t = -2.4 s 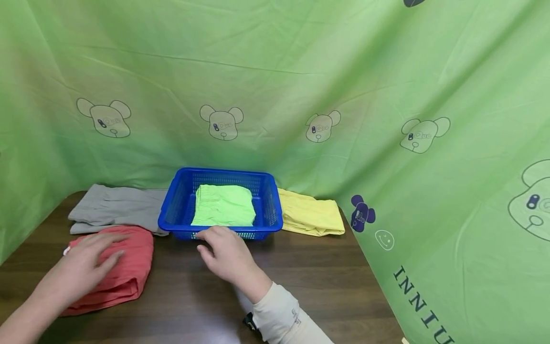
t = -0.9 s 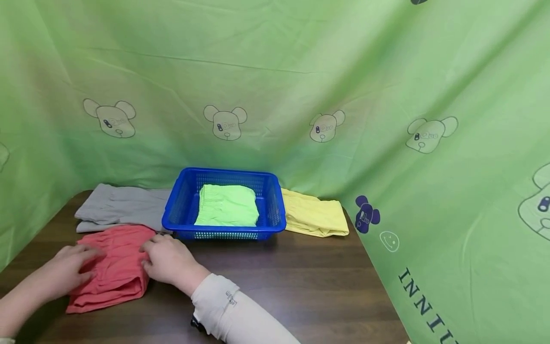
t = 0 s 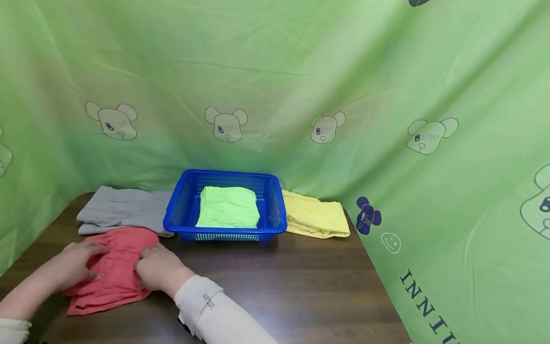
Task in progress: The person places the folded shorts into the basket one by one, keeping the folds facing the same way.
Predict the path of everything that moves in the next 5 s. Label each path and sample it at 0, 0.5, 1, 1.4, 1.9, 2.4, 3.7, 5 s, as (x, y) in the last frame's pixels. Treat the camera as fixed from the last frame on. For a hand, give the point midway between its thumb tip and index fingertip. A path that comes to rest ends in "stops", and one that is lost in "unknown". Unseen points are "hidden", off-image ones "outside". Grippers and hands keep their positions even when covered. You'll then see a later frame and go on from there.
folded coral-red shorts: (115, 269) (118, 269) (120, 271) (127, 274) (136, 276) (145, 277) (170, 281) (194, 281)
left hand: (106, 265) (110, 268) (115, 269) (124, 274) (133, 276) (142, 279) (166, 280) (189, 282)
right hand: (141, 280) (139, 286) (142, 288) (149, 291) (159, 293) (168, 294) (192, 297) (217, 298)

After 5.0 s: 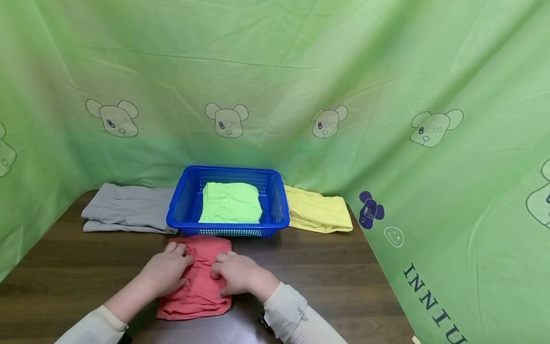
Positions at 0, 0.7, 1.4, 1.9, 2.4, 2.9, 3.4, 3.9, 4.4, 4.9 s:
folded coral-red shorts: (198, 276) (209, 276) (222, 275) stops
left hand: (193, 277) (205, 275) (217, 275) (224, 274) (220, 273) (220, 275) (220, 275) (218, 271) (213, 261) (206, 262)
right hand: (221, 292) (233, 292) (245, 292) (253, 292) (253, 292) (253, 292) (253, 291) (251, 287) (256, 269) (262, 262)

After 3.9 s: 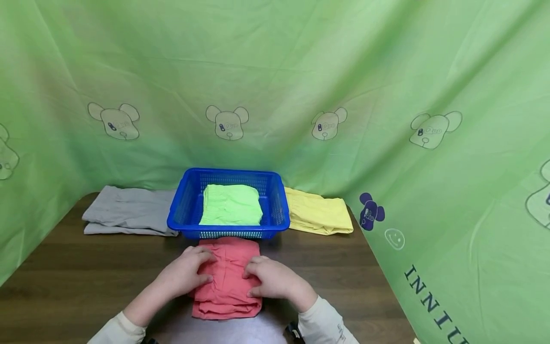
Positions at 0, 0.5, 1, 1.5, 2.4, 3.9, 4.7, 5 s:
left hand: (218, 274) (214, 264) (207, 265) (207, 268) (207, 271) (215, 264) (215, 257) (213, 256)
right hand: (251, 289) (257, 271) (262, 264) (262, 272) (261, 275) (257, 262) stops

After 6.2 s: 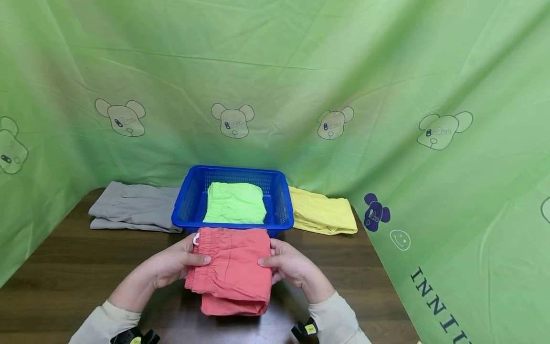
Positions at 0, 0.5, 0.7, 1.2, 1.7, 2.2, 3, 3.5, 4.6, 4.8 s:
folded coral-red shorts: (231, 269) (233, 265) (233, 263) (236, 257) (237, 242) (237, 233) (234, 220) (231, 208) (234, 189) (234, 188)
left hand: (215, 246) (216, 245) (216, 243) (217, 239) (217, 225) (217, 215) (215, 205) (214, 192) (216, 175) (217, 175)
right hand: (260, 257) (262, 252) (263, 250) (266, 246) (268, 232) (269, 223) (264, 211) (262, 198) (261, 181) (261, 181)

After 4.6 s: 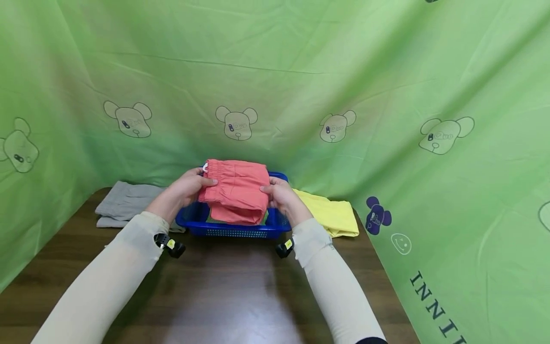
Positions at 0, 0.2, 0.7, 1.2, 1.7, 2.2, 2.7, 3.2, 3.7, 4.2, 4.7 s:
folded coral-red shorts: (236, 190) (237, 190) (237, 189) (237, 192) (237, 196) (238, 199) stops
left hand: (219, 177) (220, 176) (221, 175) (223, 180) (224, 186) (223, 189) (223, 192) (222, 194) (218, 197) (215, 198) (214, 199)
right hand: (264, 183) (263, 183) (264, 183) (263, 186) (263, 193) (264, 198) (264, 201) (264, 204) (267, 208) (268, 210) (268, 212)

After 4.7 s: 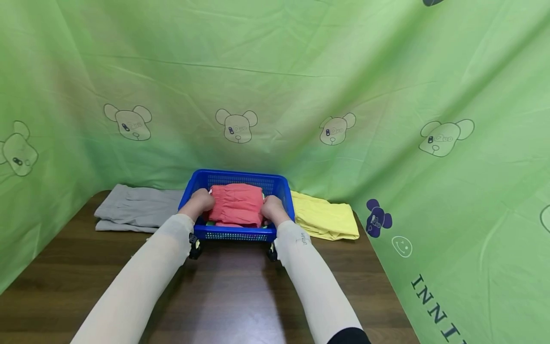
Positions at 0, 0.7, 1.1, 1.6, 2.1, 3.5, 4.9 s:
left hand: (214, 202) (214, 202) (214, 203) (213, 207) (222, 203) (190, 203) (153, 201)
right hand: (268, 215) (269, 208) (270, 208) (268, 206) (267, 207) (254, 210) (205, 218)

